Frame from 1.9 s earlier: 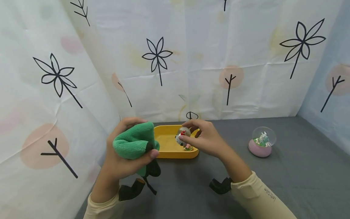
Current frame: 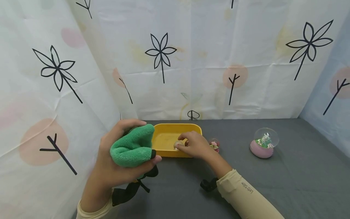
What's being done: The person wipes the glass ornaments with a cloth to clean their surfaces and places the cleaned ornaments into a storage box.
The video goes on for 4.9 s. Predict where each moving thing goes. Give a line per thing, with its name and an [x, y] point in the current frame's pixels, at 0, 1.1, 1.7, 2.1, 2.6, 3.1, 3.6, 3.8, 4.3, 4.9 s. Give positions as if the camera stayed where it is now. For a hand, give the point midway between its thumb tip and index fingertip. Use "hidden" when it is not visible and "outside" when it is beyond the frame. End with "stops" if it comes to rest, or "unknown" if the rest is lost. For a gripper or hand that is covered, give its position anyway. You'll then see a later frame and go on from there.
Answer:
green cleaning cloth: [133, 147] [139, 145] [145, 145] [147, 145] [150, 145] [152, 145] [154, 146] [154, 146] [155, 146] [157, 146]
small snow globe with bright pink base: [214, 145] [214, 145] [214, 145] [214, 146] [214, 147] [214, 147] [214, 147] [214, 146] [216, 145] [217, 133]
left hand: [151, 142] [155, 140] [160, 141] [162, 142] [165, 143] [166, 145] [168, 146] [168, 147] stops
right hand: [176, 144] [204, 125] [213, 135] [214, 140] [212, 143] [213, 147] [213, 149] [213, 149] [215, 147] [215, 138]

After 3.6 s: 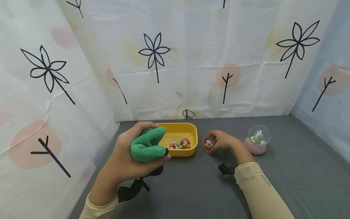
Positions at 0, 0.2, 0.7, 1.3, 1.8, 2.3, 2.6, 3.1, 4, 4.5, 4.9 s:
green cleaning cloth: [148, 145] [149, 145] [150, 146] [152, 146] [152, 145] [154, 148] [154, 147] [163, 147] [152, 142] [157, 143] [156, 142]
small snow globe with bright pink base: [208, 145] [209, 144] [210, 144] [210, 132] [207, 132] [193, 137] [187, 137] [178, 142] [169, 134] stops
left hand: [163, 145] [163, 146] [164, 145] [165, 145] [166, 145] [168, 147] [168, 147] [176, 147] [167, 139] [173, 141] [171, 139]
right hand: [208, 147] [208, 147] [210, 145] [209, 137] [205, 136] [196, 144] [190, 145] [179, 149] [176, 140] stops

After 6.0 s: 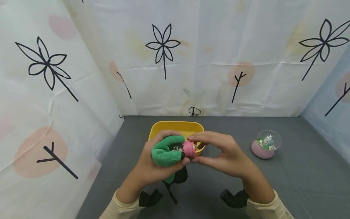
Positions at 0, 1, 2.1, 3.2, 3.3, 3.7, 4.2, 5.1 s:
small snow globe with bright pink base: [184, 150] [182, 149] [192, 146] [195, 144] [195, 146] [192, 150] [190, 149] [188, 149]
right hand: [192, 152] [191, 154] [194, 140] [194, 143] [194, 145] [193, 156] [193, 154] [192, 146]

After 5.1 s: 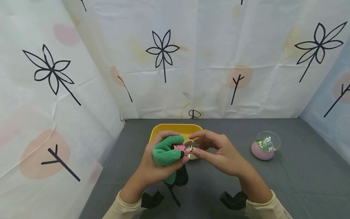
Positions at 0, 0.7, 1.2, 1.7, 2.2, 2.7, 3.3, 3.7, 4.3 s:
green cleaning cloth: [167, 152] [163, 151] [165, 152] [164, 151] [164, 151] [162, 150] [137, 141] [111, 140] [96, 140]
small snow globe with bright pink base: [187, 150] [182, 150] [185, 149] [184, 151] [184, 150] [184, 149] [182, 143] [173, 142] [167, 141]
left hand: [181, 149] [178, 147] [180, 149] [179, 147] [179, 148] [176, 147] [148, 134] [122, 131] [109, 132]
right hand: [191, 146] [189, 152] [189, 146] [189, 154] [189, 150] [191, 146] [188, 141] [175, 142] [165, 142]

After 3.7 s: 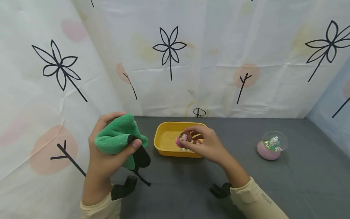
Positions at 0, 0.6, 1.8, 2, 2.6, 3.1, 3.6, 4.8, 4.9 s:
green cleaning cloth: [121, 137] [106, 137] [112, 136] [115, 135] [122, 136] [128, 135] [138, 136] [145, 136] [145, 136]
small snow globe with bright pink base: [184, 141] [175, 139] [174, 144] stops
left hand: [131, 128] [118, 129] [122, 128] [125, 128] [134, 129] [140, 129] [150, 132] [156, 131] [156, 131]
right hand: [182, 140] [171, 140] [172, 144] [178, 140] [222, 133] [277, 127] [284, 133] [270, 150] [271, 150]

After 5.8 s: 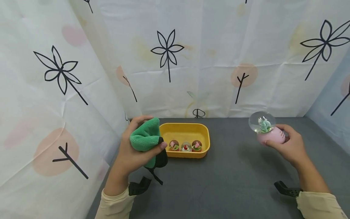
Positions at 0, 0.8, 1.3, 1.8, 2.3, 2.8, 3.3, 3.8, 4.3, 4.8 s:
green cleaning cloth: [147, 137] [151, 139] [156, 142] [158, 143] [161, 146] [160, 143] [157, 144] [157, 143] [158, 143] [153, 141]
large snow globe with pale pink base: [266, 128] [237, 135] [213, 136] [198, 141] [189, 143] [187, 140] [184, 141] [182, 140] [184, 139] [179, 137]
left hand: [158, 133] [162, 135] [168, 139] [171, 139] [177, 141] [176, 138] [173, 136] [173, 134] [174, 135] [167, 133]
right hand: [269, 136] [242, 138] [219, 138] [204, 142] [196, 143] [196, 139] [196, 142] [193, 143] [194, 137] [193, 142]

